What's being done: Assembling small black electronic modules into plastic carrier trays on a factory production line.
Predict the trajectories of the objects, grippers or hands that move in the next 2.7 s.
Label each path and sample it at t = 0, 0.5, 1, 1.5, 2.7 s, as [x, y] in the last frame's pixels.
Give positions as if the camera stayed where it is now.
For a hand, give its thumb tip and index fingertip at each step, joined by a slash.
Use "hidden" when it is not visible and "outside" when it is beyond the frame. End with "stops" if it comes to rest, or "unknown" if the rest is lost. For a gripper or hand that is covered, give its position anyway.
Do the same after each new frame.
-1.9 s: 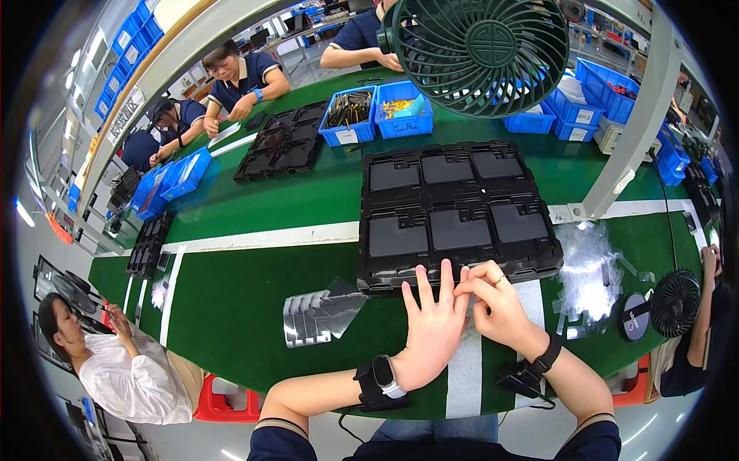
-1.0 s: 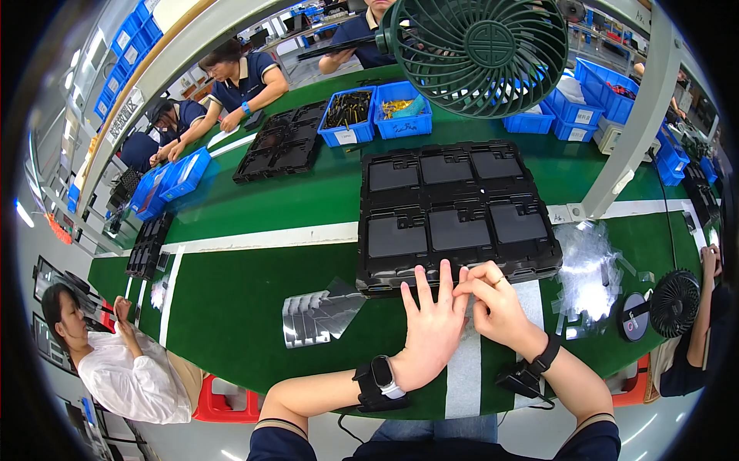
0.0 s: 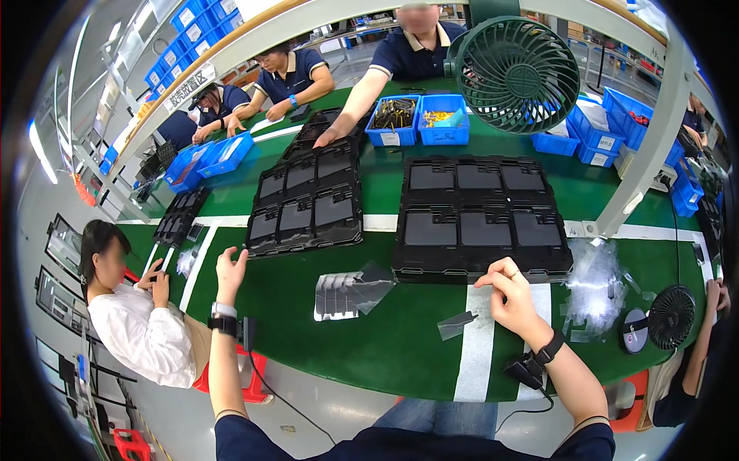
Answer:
black six-pocket plastic carrier tray: [306, 201] [307, 206] [301, 211] [298, 205] [294, 226]
left hand: [248, 251]/[237, 249] [250, 245]/[243, 253] [235, 238]/[239, 244] [220, 235]/[228, 233] [225, 266]/[230, 263]

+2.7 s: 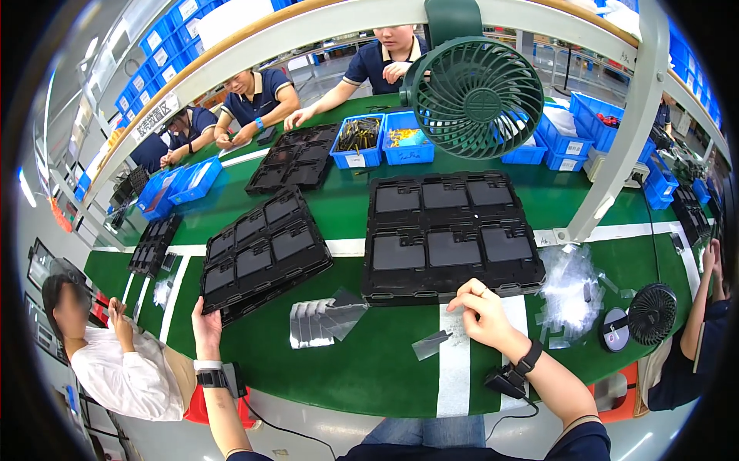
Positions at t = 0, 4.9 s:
left hand: [198, 296]/[203, 293] [193, 284]/[196, 276]

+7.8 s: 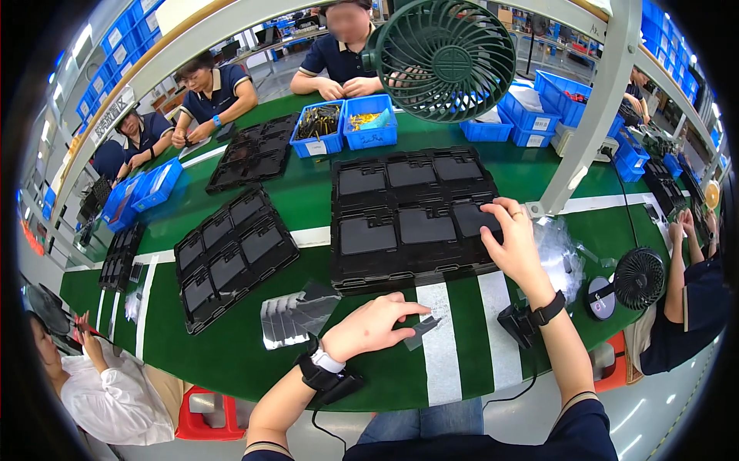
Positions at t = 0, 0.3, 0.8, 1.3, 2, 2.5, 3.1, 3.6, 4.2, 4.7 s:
flat black battery module: [477, 218] [477, 218] [477, 218] [477, 218] [477, 218] [477, 218] [489, 226] [431, 293] stops
small black adhesive film strip: [423, 330] [430, 324] [426, 308] [428, 284] [436, 304] [430, 330] [433, 340] stops
left hand: [411, 333]/[429, 309] [423, 332]/[440, 307] [431, 316]/[429, 302] [421, 301]/[412, 275] [426, 309]/[426, 303] [427, 328]/[425, 309] [427, 312]/[427, 301] [415, 302]/[415, 287] stops
right hand: [485, 232]/[486, 210] [479, 237]/[477, 219] [475, 259]/[467, 249] [443, 293]/[438, 284] [441, 296]/[440, 294] [543, 242]/[542, 221] [490, 230]/[495, 214] [436, 302]/[436, 287] [440, 300]/[442, 292] [438, 296]/[440, 290]

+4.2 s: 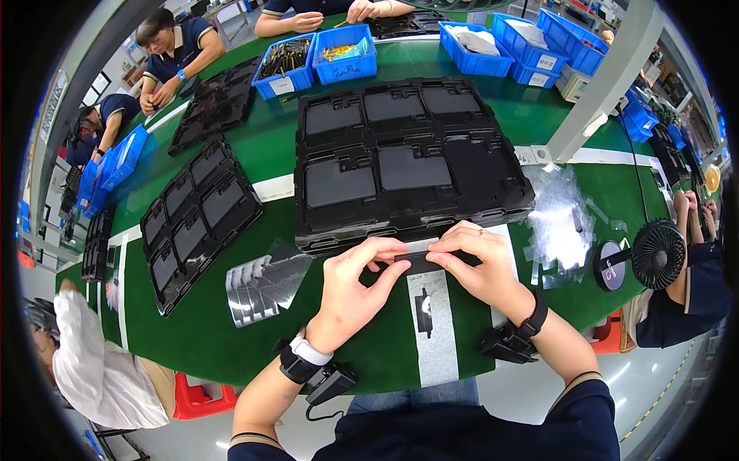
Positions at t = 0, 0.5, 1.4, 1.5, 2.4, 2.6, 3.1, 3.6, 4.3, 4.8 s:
flat black battery module: [419, 257] [421, 259] [435, 264] [438, 268] [469, 325] [469, 324] [464, 330] [461, 329] [425, 278] [413, 273]
small black adhesive film strip: [424, 312] [424, 312] [424, 312] [424, 312] [426, 319] [429, 320] [433, 327] [434, 326] [421, 295] [417, 262]
left hand: [404, 263]/[400, 246] [404, 262]/[404, 249] [415, 270]/[417, 269] [416, 273]/[421, 272] [419, 318]/[421, 296] [418, 319]/[418, 297] [424, 329]/[424, 307] [425, 330]/[425, 309] [426, 324]/[418, 281] [401, 276]/[399, 255]
right hand: [431, 259]/[434, 251] [429, 256]/[431, 248] [436, 266]/[427, 223] [452, 267]/[431, 232] [457, 346]/[461, 317] [455, 342]/[461, 318] [466, 375]/[453, 331] [465, 375]/[451, 332] [423, 321]/[434, 233] [427, 275]/[424, 258]

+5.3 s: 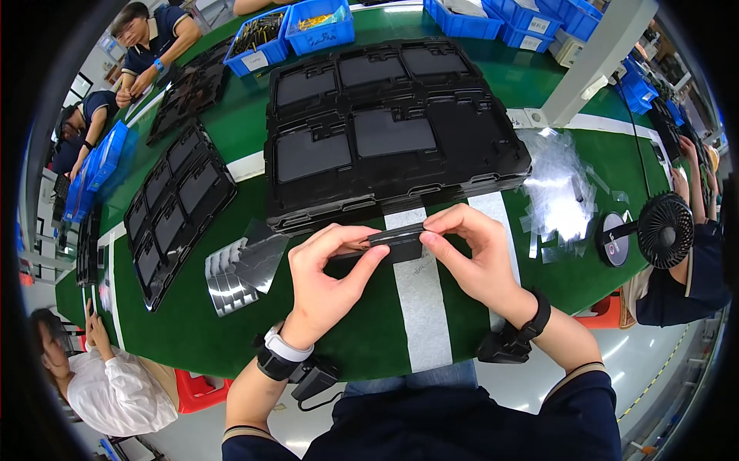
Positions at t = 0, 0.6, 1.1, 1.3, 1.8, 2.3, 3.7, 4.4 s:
flat black battery module: [387, 247] [389, 272] [392, 264] [393, 259] [390, 256] [391, 258] [384, 268] [395, 275]
small black adhesive film strip: [396, 235] [399, 243] [407, 239] [408, 240] [413, 238] [409, 236] [407, 248] hidden
left hand: [380, 249]/[375, 231] [385, 267]/[379, 242] [382, 259]/[378, 244] [381, 255]/[378, 245] [388, 266]/[386, 249] [385, 245]/[384, 234] [384, 256]/[380, 255] [398, 261]/[390, 260]
right hand: [424, 239]/[425, 230] [420, 242]/[420, 246] [405, 265]/[410, 259] [406, 263]/[425, 262] [410, 261]/[415, 251] [405, 265]/[404, 253] [412, 257]/[397, 235] [410, 253]/[432, 263]

